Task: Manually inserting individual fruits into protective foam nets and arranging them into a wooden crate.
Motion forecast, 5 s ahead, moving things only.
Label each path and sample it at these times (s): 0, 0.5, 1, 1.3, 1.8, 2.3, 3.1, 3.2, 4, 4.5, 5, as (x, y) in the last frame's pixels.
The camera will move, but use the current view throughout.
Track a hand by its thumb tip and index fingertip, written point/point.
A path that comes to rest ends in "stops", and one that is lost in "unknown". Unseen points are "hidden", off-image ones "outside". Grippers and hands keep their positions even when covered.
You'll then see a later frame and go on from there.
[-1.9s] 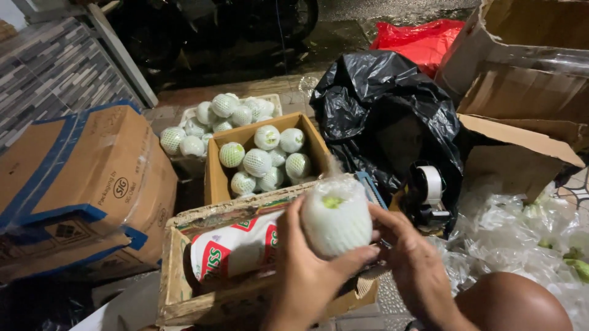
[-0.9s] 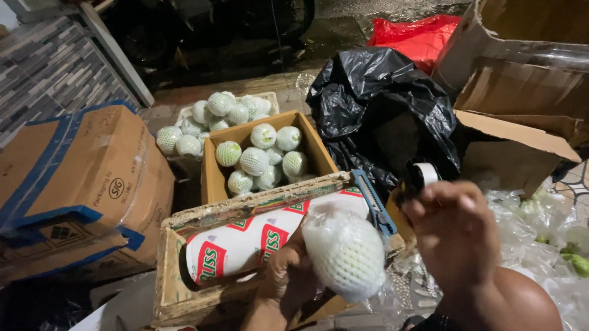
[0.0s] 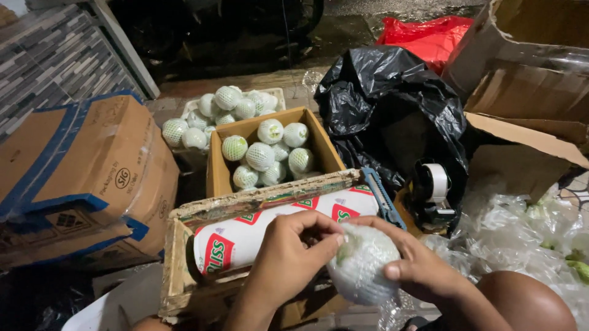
guava in foam net and cling film: (364, 263) (372, 264) (369, 281) (378, 284) (379, 291) (373, 292) (367, 287) (362, 275) (375, 280) (378, 247) (423, 295)
left hand: (341, 237)/(344, 233) (324, 233)/(340, 220) (321, 222)/(331, 215) (329, 223)/(338, 221) (340, 245)/(346, 244) (326, 243)/(344, 240) (331, 247)/(333, 249) (326, 240)/(329, 243) (339, 234)/(345, 233) (363, 212)/(371, 207) (409, 246)/(426, 236)
right hand: (386, 269)/(348, 225) (397, 266)/(355, 227) (387, 284)/(352, 251) (396, 278)/(356, 252) (398, 283)/(352, 267) (389, 279)/(351, 263) (380, 300)/(359, 252) (365, 308)/(366, 239) (435, 227)/(407, 208) (415, 247)/(399, 229) (436, 271)/(391, 248)

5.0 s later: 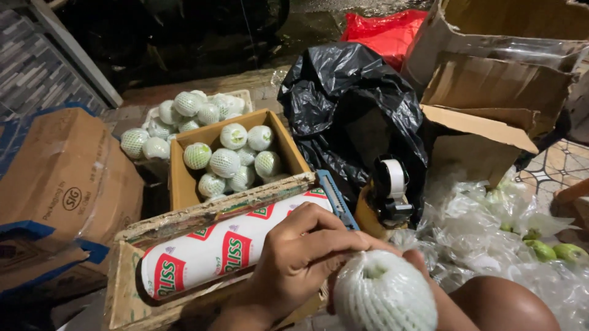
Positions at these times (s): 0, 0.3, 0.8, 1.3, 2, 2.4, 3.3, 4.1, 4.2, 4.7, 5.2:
guava in foam net and cling film: (384, 294) (384, 305) (386, 295) (402, 229) (452, 178) (382, 139) (374, 141) (376, 143) (380, 145) (415, 171) (413, 183)
left hand: (356, 252)/(373, 239) (364, 261)/(379, 248) (375, 245)/(391, 238) (376, 218)/(383, 208) (442, 167)/(434, 169) (390, 145)/(358, 147) (394, 146)/(355, 144) (387, 153)/(350, 146) (390, 158)/(352, 143) (441, 187)/(391, 156) (431, 199)/(395, 166)
right hand: (400, 267)/(359, 245) (433, 304)/(364, 261) (430, 288)/(362, 247) (386, 268)/(413, 204) (450, 222)/(485, 154) (428, 167)/(410, 194) (397, 190)/(395, 203) (409, 232)/(416, 240) (420, 212)/(420, 222) (434, 191)/(443, 200) (431, 196)/(439, 203)

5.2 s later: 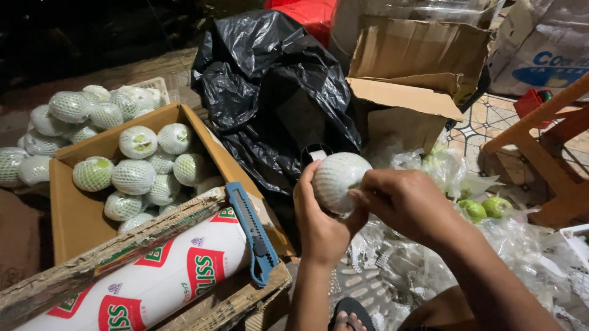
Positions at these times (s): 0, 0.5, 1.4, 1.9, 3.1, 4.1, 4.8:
guava in foam net and cling film: (341, 182) (341, 188) (350, 192) (347, 181) (384, 175) (374, 186) (364, 201)
left hand: (361, 199)/(320, 164) (343, 195)/(320, 171) (334, 199)/(325, 174) (375, 204)/(337, 181) (340, 179)/(328, 167) (344, 189)/(350, 176) (313, 217)/(347, 189)
right hand: (362, 193)/(370, 200) (363, 201)/(368, 209) (383, 206)/(389, 207) (399, 177)/(363, 168) (407, 162)/(373, 145) (382, 179)/(368, 154) (379, 181)/(346, 174)

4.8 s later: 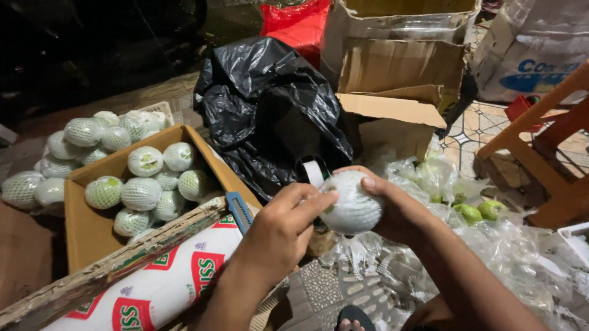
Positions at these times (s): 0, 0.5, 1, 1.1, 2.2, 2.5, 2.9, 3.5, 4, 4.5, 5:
guava in foam net and cling film: (351, 202) (338, 193) (335, 201) (336, 196) (359, 189) (355, 189) (348, 193) (344, 198) (353, 184) (343, 176) (277, 150)
left hand: (306, 219)/(333, 192) (298, 176)/(305, 168) (298, 173)/(308, 164) (298, 171)/(309, 164) (327, 168)/(328, 159) (331, 173)/(336, 165) (321, 176)/(319, 168) (314, 187)/(317, 176) (340, 197)/(334, 181) (325, 183)/(331, 167) (282, 157)/(262, 157)
right hand: (363, 184)/(335, 181) (335, 206)/(350, 160) (351, 196)/(331, 168) (341, 210)/(338, 163) (387, 159)/(342, 174) (392, 157)/(375, 164) (376, 178)/(345, 166) (368, 178)/(335, 180) (376, 181)/(362, 164) (386, 155)/(346, 158) (326, 191)/(329, 207)

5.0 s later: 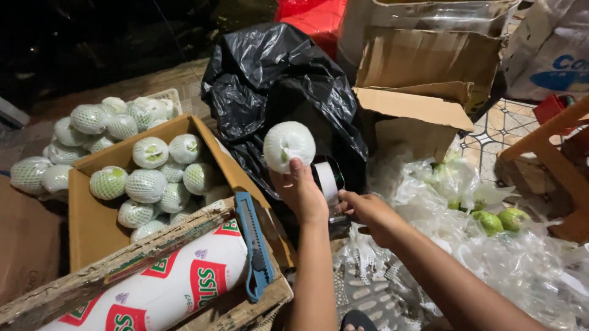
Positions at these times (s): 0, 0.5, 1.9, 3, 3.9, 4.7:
guava in foam net and cling film: (289, 147) (310, 147) (345, 181) (348, 193) (344, 218) outside
left hand: (294, 155)/(272, 153) (324, 157)/(292, 149) (365, 198)/(318, 167) (333, 198)/(324, 177) (317, 241)/(301, 196) outside
right hand: (338, 192)/(341, 208) (342, 206)/(344, 218) (368, 198)/(357, 162) (372, 205)/(364, 185) (386, 239)/(366, 190) (355, 289)/(347, 258)

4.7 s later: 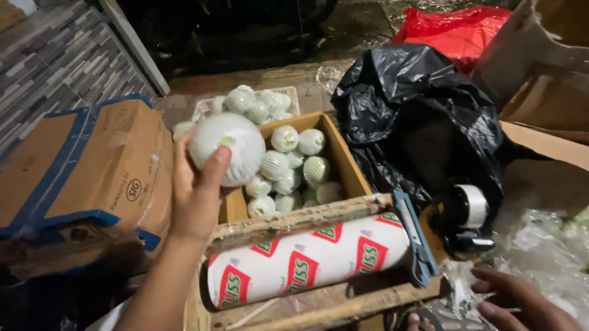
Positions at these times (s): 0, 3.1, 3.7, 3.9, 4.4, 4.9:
green guava in loose white foam net: hidden (289, 252) (310, 213) (316, 235) (329, 273) (329, 266)
left hand: (223, 153)/(206, 128) (302, 258)/(283, 240) (284, 192)/(316, 196) (285, 212)/(320, 209) (294, 244)/(320, 240) (291, 249)/(311, 239)

